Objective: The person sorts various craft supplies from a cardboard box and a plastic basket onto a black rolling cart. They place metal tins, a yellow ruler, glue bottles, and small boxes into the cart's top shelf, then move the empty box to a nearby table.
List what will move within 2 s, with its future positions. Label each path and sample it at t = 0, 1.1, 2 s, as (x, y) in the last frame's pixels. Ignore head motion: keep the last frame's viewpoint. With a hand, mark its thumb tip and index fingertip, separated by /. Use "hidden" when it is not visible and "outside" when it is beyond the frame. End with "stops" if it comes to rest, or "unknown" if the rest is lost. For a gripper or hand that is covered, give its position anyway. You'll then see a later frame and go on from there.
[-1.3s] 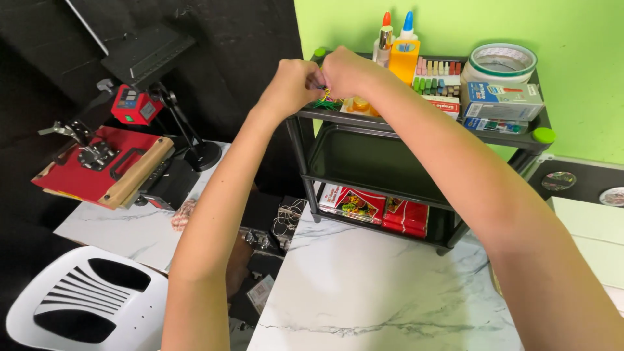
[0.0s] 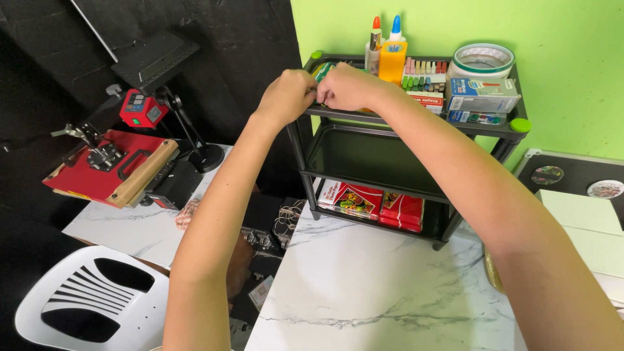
small green and yellow packet: (322, 74) (344, 69) hidden
left hand: (312, 94)/(316, 88) outside outside/(487, 318)
right hand: (328, 99)/(319, 101) outside outside

